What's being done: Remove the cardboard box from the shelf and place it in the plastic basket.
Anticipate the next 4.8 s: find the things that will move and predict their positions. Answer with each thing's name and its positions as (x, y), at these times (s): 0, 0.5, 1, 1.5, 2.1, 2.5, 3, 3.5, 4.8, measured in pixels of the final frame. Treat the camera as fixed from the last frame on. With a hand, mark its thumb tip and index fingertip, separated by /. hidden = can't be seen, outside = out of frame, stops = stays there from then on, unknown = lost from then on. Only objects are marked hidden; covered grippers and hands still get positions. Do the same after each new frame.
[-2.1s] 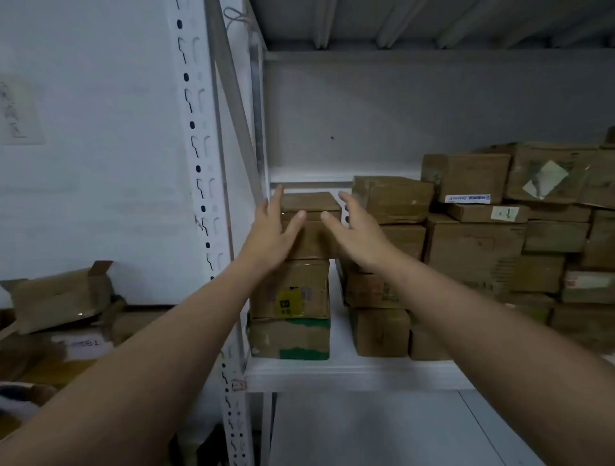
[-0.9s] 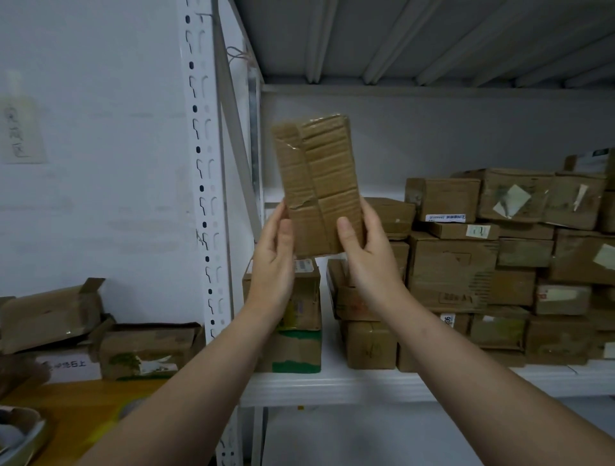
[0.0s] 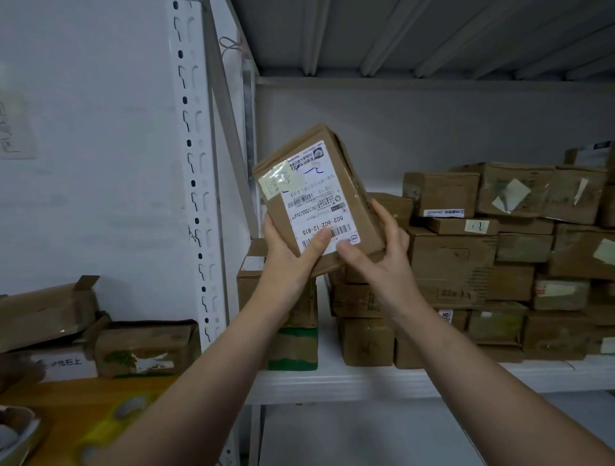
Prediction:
small cardboard box with large white label: (319, 200) (346, 227) (313, 216) (323, 232) (398, 362) outside outside outside outside
left hand: (326, 231)/(286, 204) (326, 245)/(326, 166) (295, 228)/(270, 203) (282, 230)/(280, 214) (361, 366)/(361, 346) outside outside outside outside
right hand: (334, 244)/(368, 199) (362, 232)/(410, 121) (372, 209)/(378, 178) (370, 235)/(365, 216) (452, 380)/(440, 359) outside outside outside outside

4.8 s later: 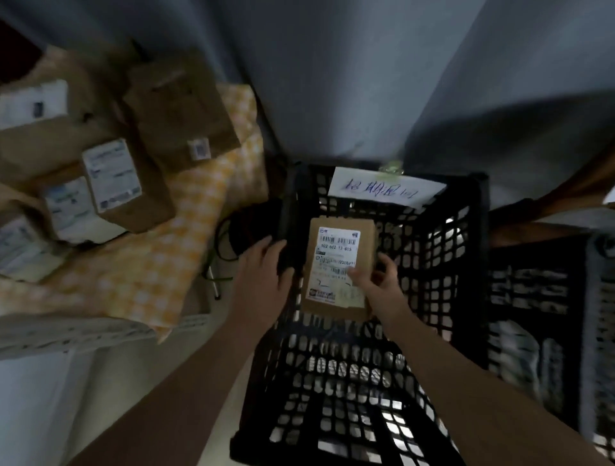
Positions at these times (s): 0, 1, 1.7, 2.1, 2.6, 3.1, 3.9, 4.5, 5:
small cardboard box with large white label: (339, 267) (329, 240) (331, 238) (331, 250) stops
left hand: (288, 266)/(279, 240) (326, 261)/(312, 268) (333, 260)/(318, 264) (311, 334)/(299, 303) unknown
right hand: (350, 269)/(376, 252) (344, 258)/(351, 249) (360, 259)/(366, 237) (381, 296)/(380, 258) unknown

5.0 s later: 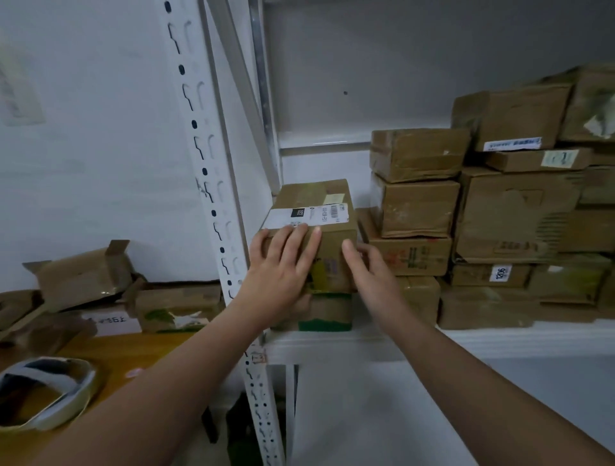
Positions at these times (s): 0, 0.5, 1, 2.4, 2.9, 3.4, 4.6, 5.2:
long cardboard box with yellowish tape: (312, 233) (331, 225) (417, 336) (522, 389) outside outside hidden outside
left hand: (311, 289)/(308, 228) (342, 294)/(340, 248) (397, 312)/(322, 236) (431, 372)/(391, 345) outside outside outside outside
right hand: (342, 239)/(345, 243) (378, 242)/(381, 242) (589, 360)/(536, 310) outside outside unknown

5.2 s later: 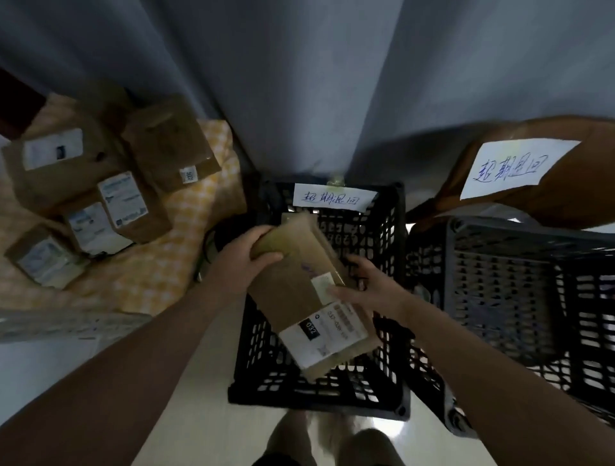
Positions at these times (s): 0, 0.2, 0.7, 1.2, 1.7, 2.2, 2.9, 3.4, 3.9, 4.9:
long cardboard box with yellowish tape: (309, 293) (324, 280) (324, 301) (309, 313) (295, 307) (295, 306) (295, 323) stops
left hand: (281, 248)/(274, 223) (308, 237)/(306, 213) (302, 302)/(295, 291) (291, 316)/(280, 298) (293, 351)/(293, 310) (295, 344)/(295, 307) (251, 377)/(225, 344) unknown
right hand: (332, 291)/(344, 256) (336, 289)/(348, 250) (337, 299)/(340, 289) (322, 315)/(328, 311) (308, 319)/(315, 290) (310, 308)/(317, 288) (310, 342)/(296, 310) outside unknown

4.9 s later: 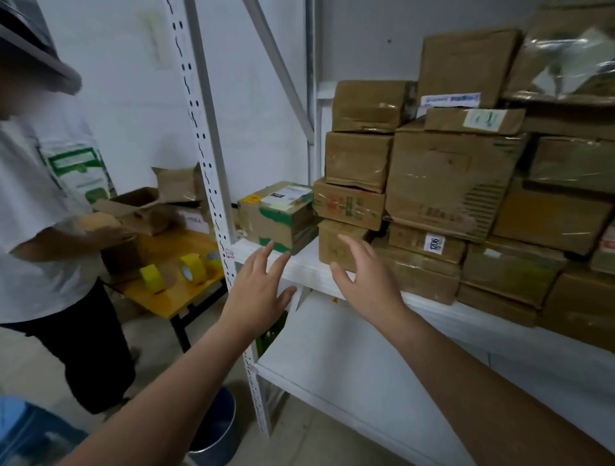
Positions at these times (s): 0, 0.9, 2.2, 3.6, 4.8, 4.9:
cardboard box with green tape: (281, 216) (271, 207) (245, 229) outside hidden hidden
left hand: (297, 281)/(288, 244) (262, 215)/(269, 206) (208, 232)/(212, 221) outside unknown
right hand: (333, 259)/(337, 228) (279, 214)/(298, 216) (261, 245)/(273, 243) outside unknown

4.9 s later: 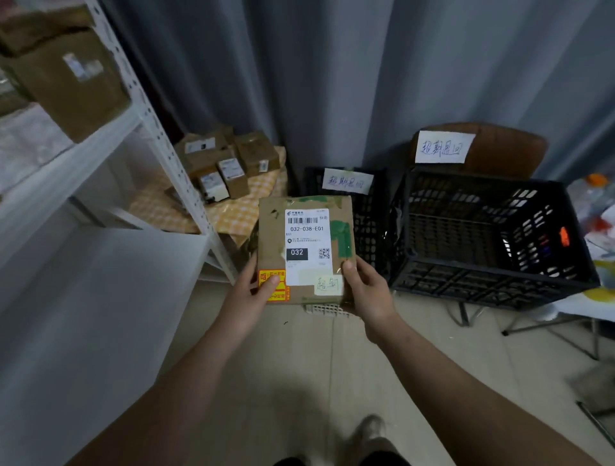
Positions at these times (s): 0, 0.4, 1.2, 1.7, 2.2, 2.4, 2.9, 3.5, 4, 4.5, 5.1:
cardboard box with green tape: (307, 249) (346, 198) (355, 192) (350, 203) (357, 210) (359, 212) (358, 214) (349, 219) (349, 219) (349, 219) hidden
left hand: (279, 273)/(269, 244) (324, 202)/(317, 193) (339, 199)/(332, 190) (339, 215)/(334, 205) (347, 220)/(345, 210) (353, 218)/(349, 218) (344, 228)/(350, 214) (337, 215)/(340, 205) (328, 159)/(319, 145) (279, 172)/(254, 151) outside
right hand: (346, 261)/(344, 251) (373, 202)/(378, 199) (364, 196)/(365, 189) (359, 211)/(360, 201) (352, 218)/(361, 214) (341, 225)/(339, 220) (362, 232)/(362, 222) (358, 222)/(358, 211) (356, 161)/(354, 151) (311, 152)/(303, 144) outside

